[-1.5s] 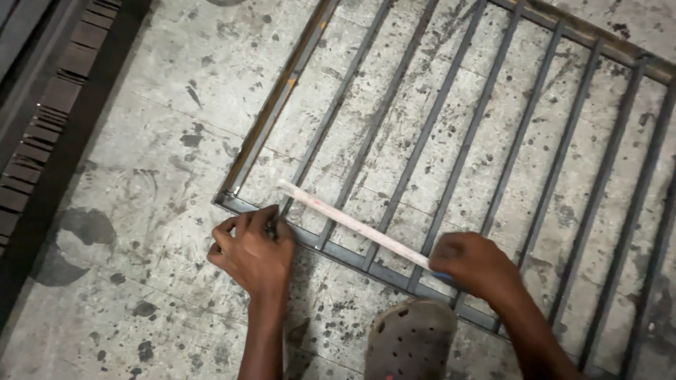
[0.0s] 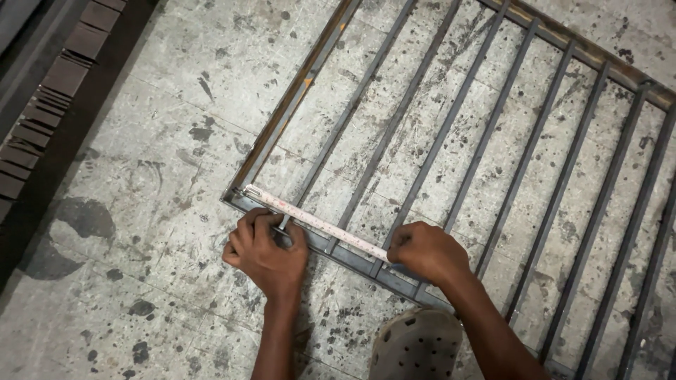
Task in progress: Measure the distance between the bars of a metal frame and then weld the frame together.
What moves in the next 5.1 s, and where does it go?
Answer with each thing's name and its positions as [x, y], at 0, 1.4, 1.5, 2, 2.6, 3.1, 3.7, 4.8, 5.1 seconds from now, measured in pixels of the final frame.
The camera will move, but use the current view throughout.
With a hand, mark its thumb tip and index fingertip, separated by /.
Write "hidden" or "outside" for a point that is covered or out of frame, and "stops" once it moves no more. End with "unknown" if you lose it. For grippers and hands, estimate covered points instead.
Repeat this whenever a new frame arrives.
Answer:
blue tape measure with white blade: [330, 230] [328, 233] [346, 228] [382, 247] [377, 247] [375, 248] [373, 250] [421, 266] [418, 264]
left hand: [288, 224]/[278, 219] [286, 224]/[274, 221] [289, 225]/[275, 221] [341, 250]/[322, 242] [336, 247]/[321, 243] [335, 248]/[325, 245] [335, 249]/[324, 247] [382, 274]/[371, 268] [383, 271]/[371, 266]
right hand: [392, 261]/[394, 257] [393, 267]/[396, 265] [409, 261]/[410, 265] [447, 273]/[451, 271] [437, 276]/[442, 279] [435, 277]/[440, 277] [434, 279]/[439, 279] [487, 293]/[496, 298] [482, 290]/[493, 293]

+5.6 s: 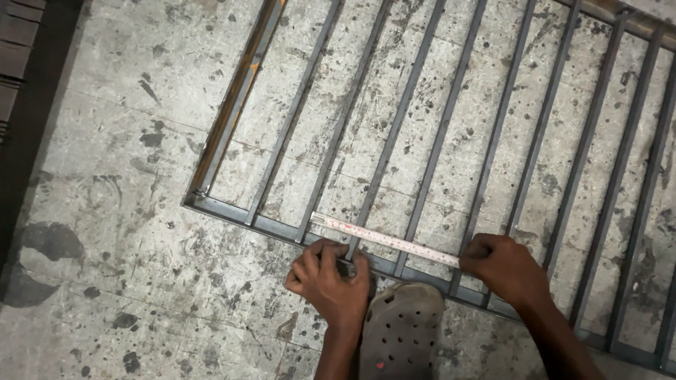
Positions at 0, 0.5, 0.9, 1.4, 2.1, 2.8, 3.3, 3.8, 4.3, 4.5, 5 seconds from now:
blue tape measure with white blade: [396, 243] [392, 246] [392, 247] [445, 256] [442, 266] [439, 267] [439, 268] [483, 270] [482, 276] [482, 275] [476, 276]
left hand: [353, 254]/[344, 254] [352, 253]/[342, 252] [352, 254]/[341, 254] [382, 266]/[371, 253] [406, 268]/[398, 264] [401, 267]/[396, 266] [401, 271]/[397, 264] [440, 285]/[433, 285] [460, 320]/[448, 286] [456, 311]/[450, 290] [441, 304]/[439, 278]
right hand: [459, 265]/[469, 267] [456, 271]/[468, 274] [455, 270]/[467, 275] [513, 276]/[523, 282] [512, 288]/[517, 288] [508, 292]/[516, 293] [508, 293]/[513, 295] [552, 293]/[560, 292] [554, 294]/[563, 295] [552, 294]/[559, 296] [547, 301]/[552, 302]

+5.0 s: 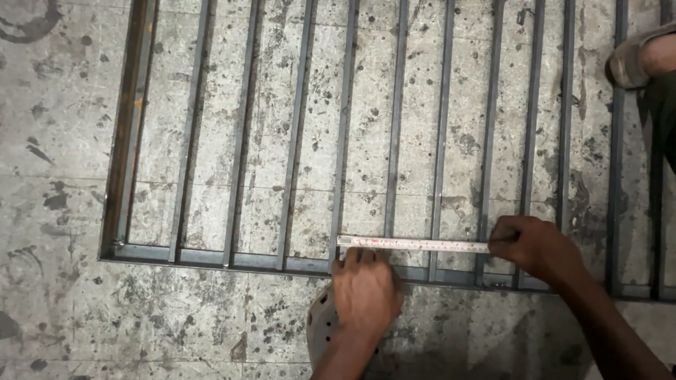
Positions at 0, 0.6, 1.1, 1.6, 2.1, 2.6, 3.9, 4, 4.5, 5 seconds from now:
blue tape measure with white blade: [425, 245] [425, 246] [428, 249] [392, 248] [381, 250] [381, 251] [413, 245] [434, 240] [435, 250] [430, 252]
left hand: [386, 285]/[380, 260] [387, 284]/[380, 274] [381, 282]/[375, 275] [337, 270]/[327, 269] [333, 268]/[328, 269] [332, 267]/[329, 271] [348, 271]/[339, 268] [378, 274]/[366, 274] [385, 286]/[379, 276] [376, 291]/[373, 282]
right hand: [492, 251]/[499, 250] [489, 251]/[499, 249] [498, 252]/[507, 253] [461, 250]/[469, 247] [449, 253]/[456, 252] [449, 257]/[457, 257] [480, 251]/[488, 250] [498, 248]/[506, 249] [501, 250]/[508, 248] [497, 254]/[505, 255]

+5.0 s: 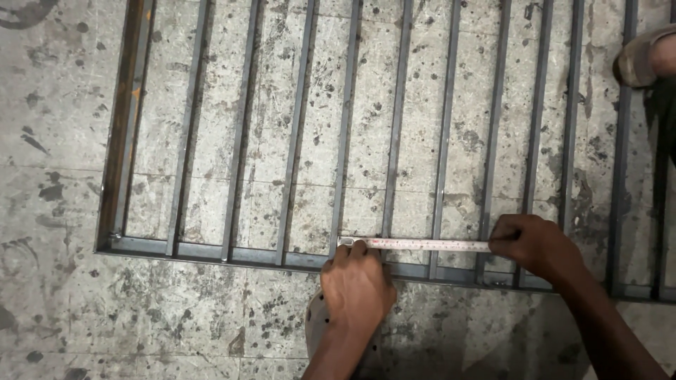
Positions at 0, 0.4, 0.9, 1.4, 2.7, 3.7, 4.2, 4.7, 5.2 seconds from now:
blue tape measure with white blade: [425, 245] [423, 246] [423, 245] [422, 246] [424, 246] [464, 250] stops
left hand: [370, 284]/[367, 275] [368, 276]/[369, 271] [373, 279]/[370, 270] [380, 270]/[372, 268] [371, 275]/[370, 273] [427, 290]/[430, 280] [429, 292]/[432, 278] [427, 288]/[430, 274] [417, 293]/[424, 271]
right hand: [492, 248]/[500, 250] [491, 251]/[500, 251] [489, 249]/[497, 246] [491, 251]/[496, 245] [491, 253]/[499, 251] [540, 250]/[547, 247] [535, 253]/[542, 251] stops

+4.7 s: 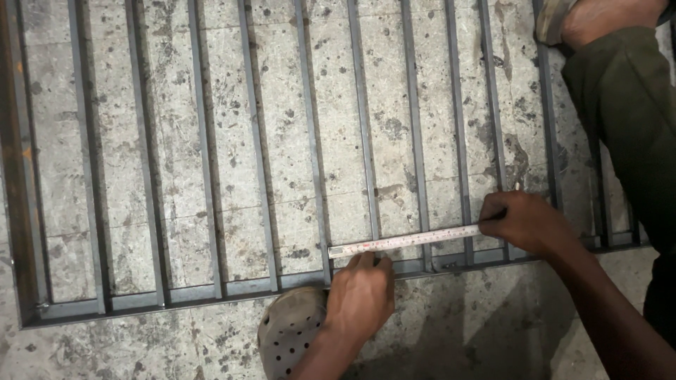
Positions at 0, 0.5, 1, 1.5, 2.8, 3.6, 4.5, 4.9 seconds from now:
blue tape measure with white blade: [415, 239] [415, 239] [415, 239] [482, 233] [465, 231] [469, 232] [423, 232] [426, 231]
left hand: [381, 283]/[382, 268] [375, 289]/[379, 266] [376, 290]/[381, 270] [379, 282]/[382, 274] [385, 275]/[384, 272] [382, 278]/[382, 268] [329, 270]/[325, 257] [328, 269]/[325, 262]
right hand: [478, 228]/[487, 227] [480, 229]/[489, 227] [480, 228]/[489, 228] [556, 221]/[555, 213] [534, 223]/[533, 219] [538, 219]/[539, 216] [487, 221]/[492, 217] [495, 219]/[497, 221]

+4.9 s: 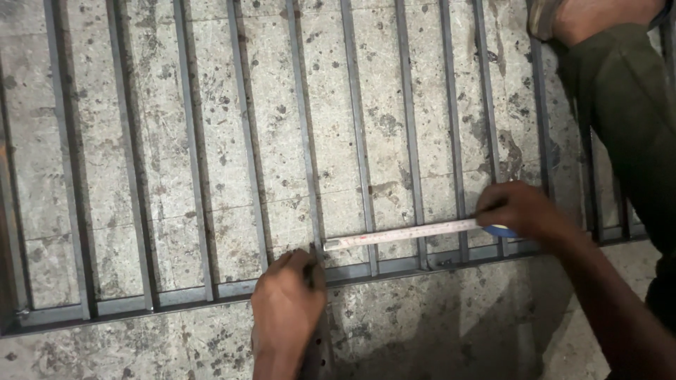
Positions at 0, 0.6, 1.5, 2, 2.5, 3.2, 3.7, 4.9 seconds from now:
blue tape measure with white blade: [412, 232] [371, 231] [352, 230] [329, 230] [345, 220] [279, 238] [319, 223] [457, 231]
left hand: [313, 272]/[310, 265] [268, 274]/[258, 261] [218, 290]/[203, 279] [216, 292]/[205, 280] [214, 295]/[206, 291] [157, 303]/[147, 294] [164, 305]/[153, 294] [390, 269]/[375, 257]
right hand: [479, 220]/[481, 222] [438, 223]/[442, 222] [417, 223]/[421, 219] [392, 221]/[398, 215] [408, 213]/[412, 211] [339, 230]/[346, 224] [376, 219]/[382, 216] [531, 224]/[528, 215]

